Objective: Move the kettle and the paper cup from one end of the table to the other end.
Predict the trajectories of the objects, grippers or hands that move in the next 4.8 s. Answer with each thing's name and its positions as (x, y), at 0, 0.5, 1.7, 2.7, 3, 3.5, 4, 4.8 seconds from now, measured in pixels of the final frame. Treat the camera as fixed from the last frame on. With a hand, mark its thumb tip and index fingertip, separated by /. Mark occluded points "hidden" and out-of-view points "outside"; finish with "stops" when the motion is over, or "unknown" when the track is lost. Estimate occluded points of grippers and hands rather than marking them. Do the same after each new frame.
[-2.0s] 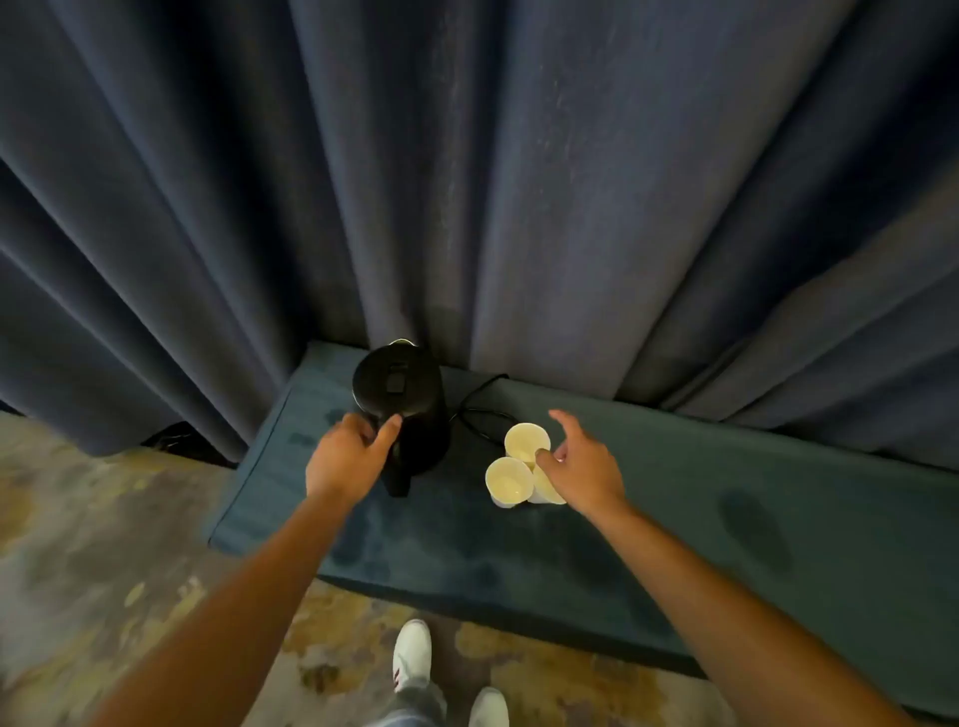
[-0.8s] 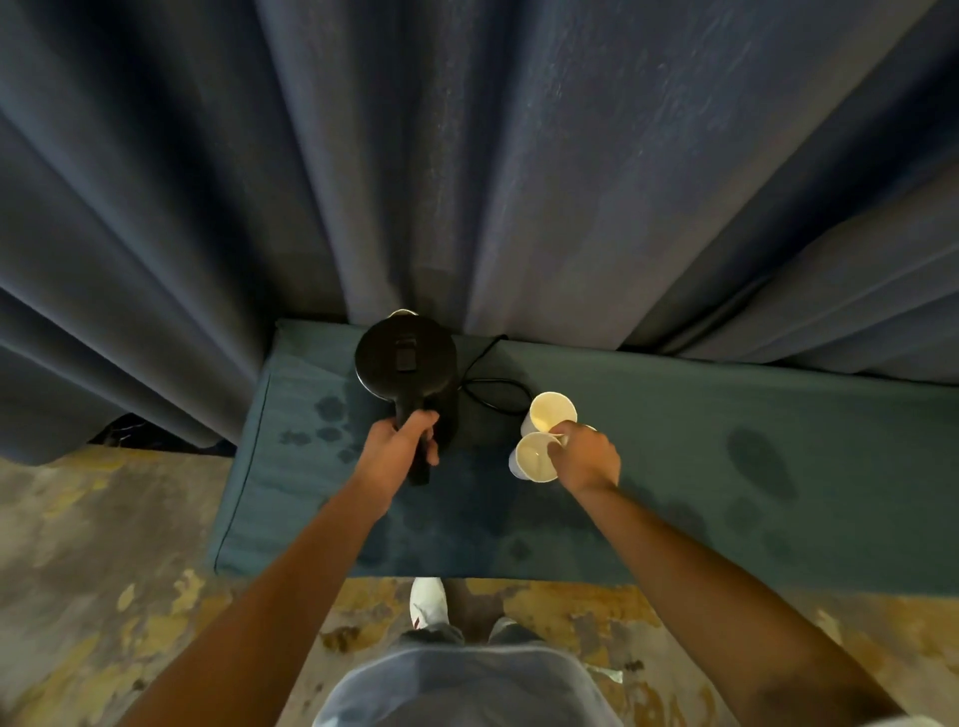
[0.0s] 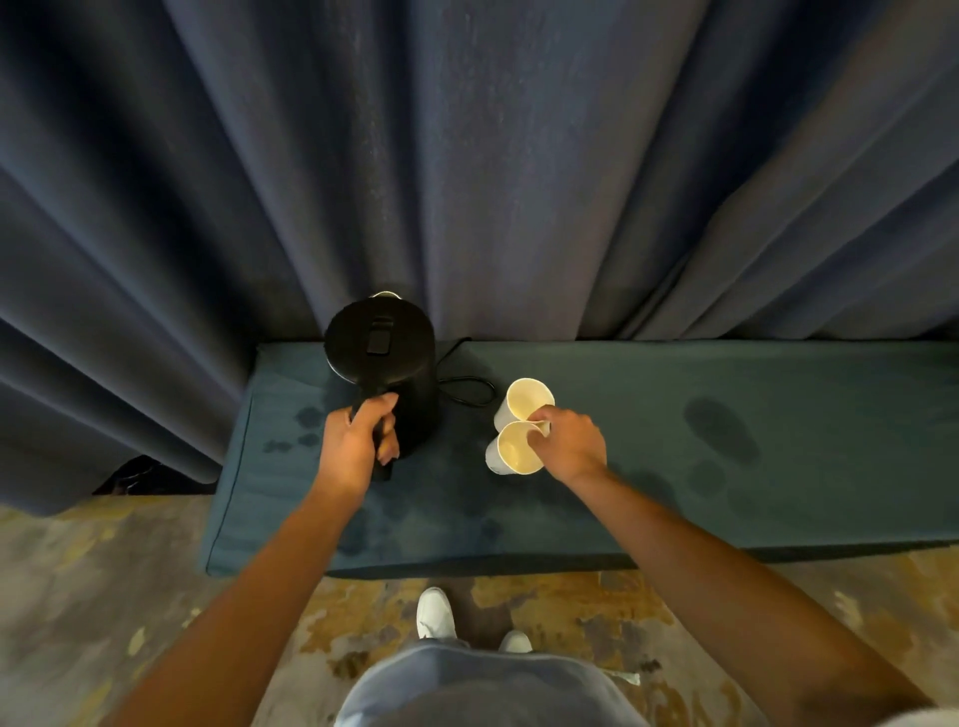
black electric kettle: (384, 363) (535, 444) outside outside outside outside stops
white paper cup: (517, 448) (609, 525) outside outside outside outside outside outside
white paper cup: (526, 402) (631, 475) outside outside outside outside outside outside
white paper cup: (589, 488) (629, 552) outside outside hidden hidden hidden outside
left hand: (392, 398)/(384, 435) (524, 485)/(499, 519) outside outside outside outside outside outside
right hand: (533, 431)/(531, 417) (627, 504)/(633, 487) outside outside outside outside outside outside

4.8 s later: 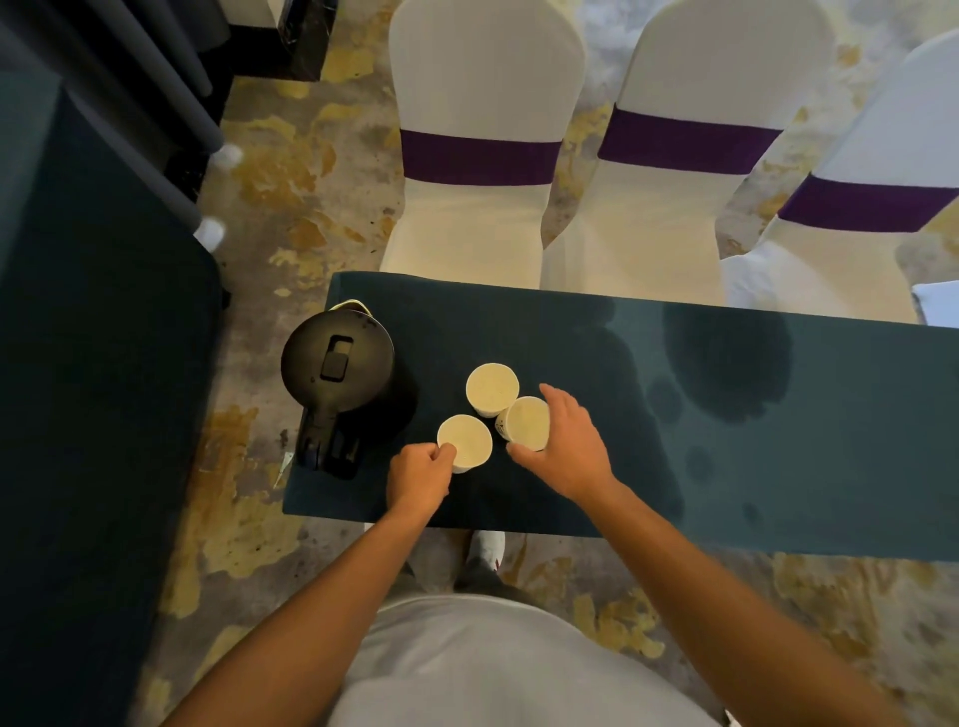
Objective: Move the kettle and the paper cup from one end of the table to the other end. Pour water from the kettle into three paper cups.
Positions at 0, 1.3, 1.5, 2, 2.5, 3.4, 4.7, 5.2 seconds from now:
black electric kettle: (346, 378) (346, 378) (346, 378) (346, 378) (340, 373) (405, 507) (485, 566) (484, 552)
white paper cup: (524, 424) (556, 451) stops
left hand: (446, 448)/(450, 475) (412, 466)/(419, 508) (394, 490)/(393, 529) (334, 510)/(320, 531) (313, 491)/(299, 510) (343, 464)/(354, 479) (432, 447)/(416, 477) (434, 444)/(420, 474)
right hand: (507, 446)/(543, 386) (487, 409)/(525, 363) (363, 424)/(382, 414) (295, 434)/(342, 443) (302, 427)/(286, 442) (416, 595)/(430, 653) (507, 622)/(526, 678) (502, 574)/(516, 625)

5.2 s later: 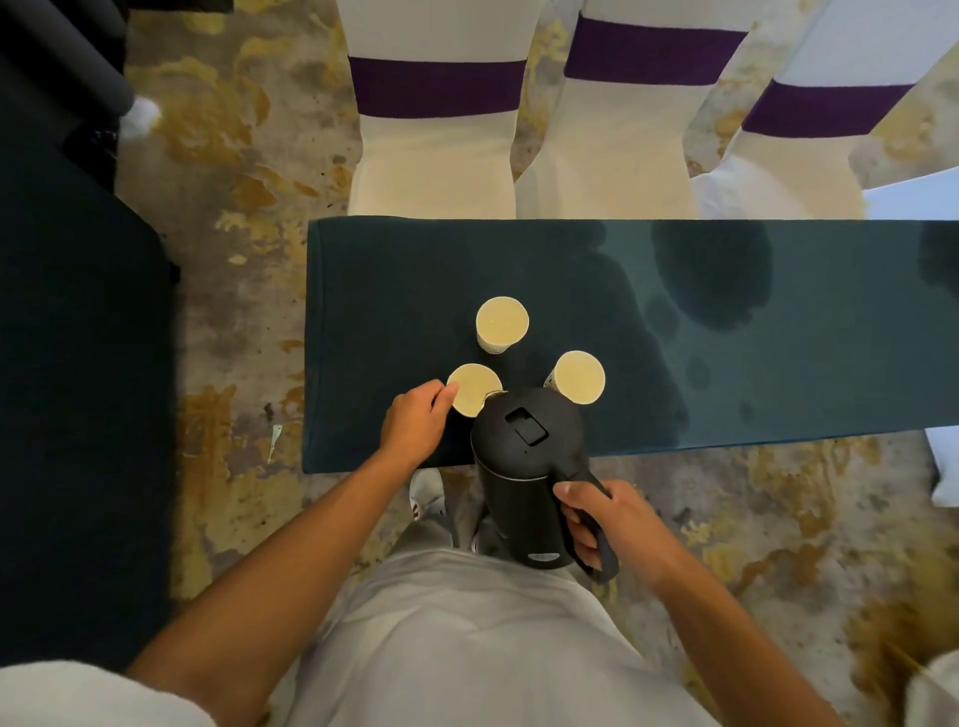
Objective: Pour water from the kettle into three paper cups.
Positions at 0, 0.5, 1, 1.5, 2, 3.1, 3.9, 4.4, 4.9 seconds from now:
black electric kettle: (530, 471) (527, 474) (526, 473) (524, 467) (525, 469) (527, 472) (528, 473) (524, 467) (494, 448)
left hand: (452, 383)/(442, 414) (452, 383)/(443, 415) (453, 383)/(445, 414) (452, 383)/(445, 416) (452, 382)/(444, 415) (452, 382)/(449, 414) (451, 383)/(448, 414) (452, 384)/(450, 414) (412, 394)/(414, 438)
right hand: (554, 486)/(575, 528) (545, 483)/(564, 528) (541, 479)/(564, 521) (539, 476)/(562, 514) (537, 473)/(559, 515) (535, 466)/(558, 504) (534, 460)/(559, 500) (535, 467)/(561, 506) (535, 483)/(559, 522)

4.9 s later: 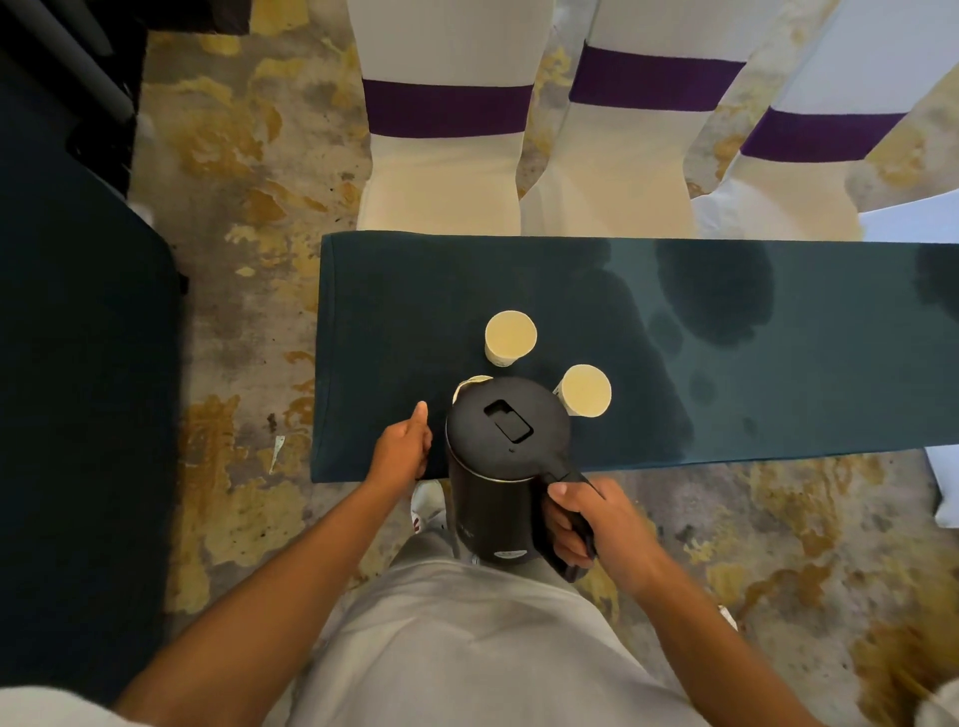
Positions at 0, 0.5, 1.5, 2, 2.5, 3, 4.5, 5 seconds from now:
black electric kettle: (506, 457) (469, 434) (653, 220) (628, 258) (616, 279) (607, 288) (611, 290) (599, 298)
left hand: (422, 404)/(423, 447) (377, 408)/(380, 433) (489, 317)/(490, 318) (490, 328)/(486, 321) stops
right hand: (547, 491)/(570, 530) (524, 468)/(552, 513) (724, 245)/(735, 280) (685, 255)/(726, 278) (651, 274)/(700, 271) (619, 283)/(673, 277) (589, 288)/(641, 289) (609, 298)/(658, 296)

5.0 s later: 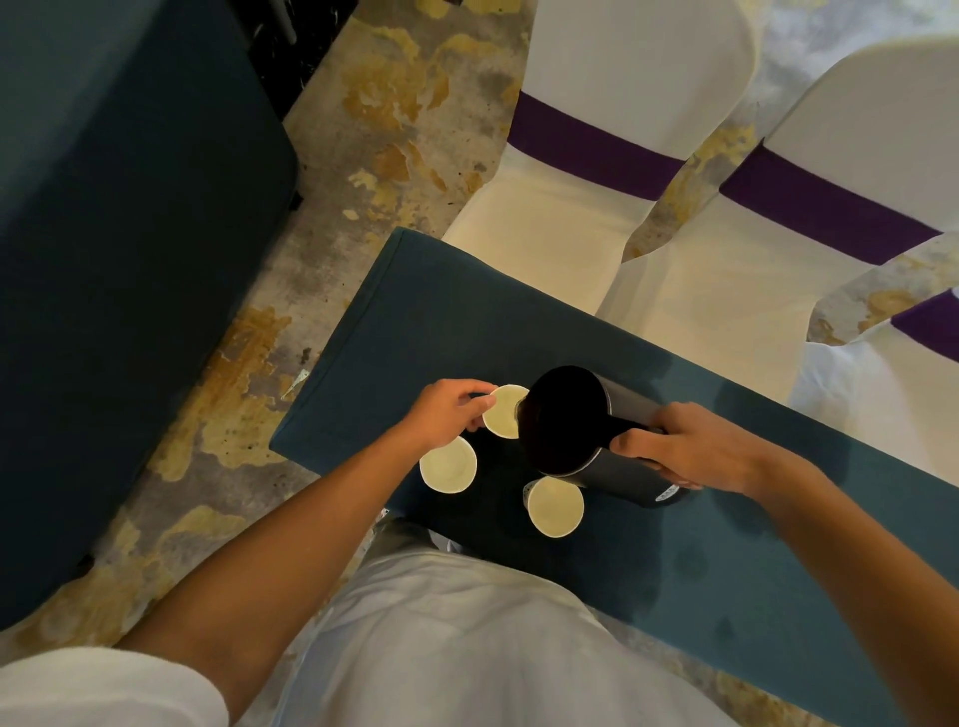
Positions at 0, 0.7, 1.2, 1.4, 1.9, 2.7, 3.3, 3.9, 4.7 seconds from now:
black electric kettle: (596, 433) (620, 427) (657, 460) (661, 504) (632, 629) (643, 642) (636, 635) stops
left hand: (488, 398)/(495, 388) (480, 390)/(484, 380) (492, 388)/(488, 396) (500, 417)/(495, 425) (502, 510)/(499, 522) (529, 506)/(521, 530) stops
right hand: (607, 439)/(658, 467) (662, 446)/(708, 487) (713, 484)/(751, 545) (725, 535)/(757, 603) (688, 660)/outside (662, 632)/(701, 693) (639, 606)/(685, 674) (635, 593)/(682, 657) (628, 580)/(675, 650)

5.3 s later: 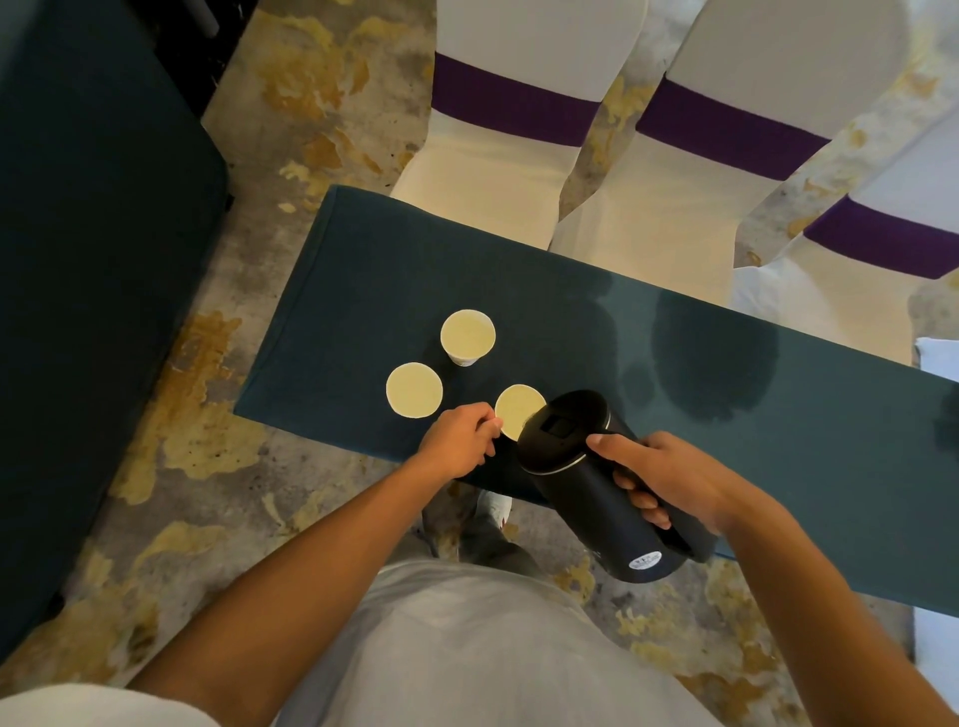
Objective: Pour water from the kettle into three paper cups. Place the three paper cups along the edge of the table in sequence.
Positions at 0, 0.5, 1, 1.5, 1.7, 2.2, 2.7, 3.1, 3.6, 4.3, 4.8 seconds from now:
black electric kettle: (601, 481) (585, 472) (535, 497) (446, 501) (413, 503) (313, 431) (288, 297) (323, 273) (320, 293) stops
left hand: (497, 419)/(495, 436) (496, 416)/(498, 437) (443, 443)/(444, 474) (343, 444)/(350, 472) (304, 440)/(315, 463) (264, 367)/(274, 387) (244, 302)/(252, 321) (253, 317)/(269, 334) (273, 368)/(283, 378) (378, 466)/(385, 476) (464, 450)/(472, 460)
right hand: (589, 439)/(638, 485) (600, 468)/(634, 513) (573, 504)/(606, 559) (489, 525)/(522, 572) (452, 521)/(489, 565) (329, 448)/(355, 497) (275, 340)/(263, 376) (279, 316)/(262, 320) (269, 357)/(269, 352) (525, 450)/(532, 423) (566, 428)/(575, 402)

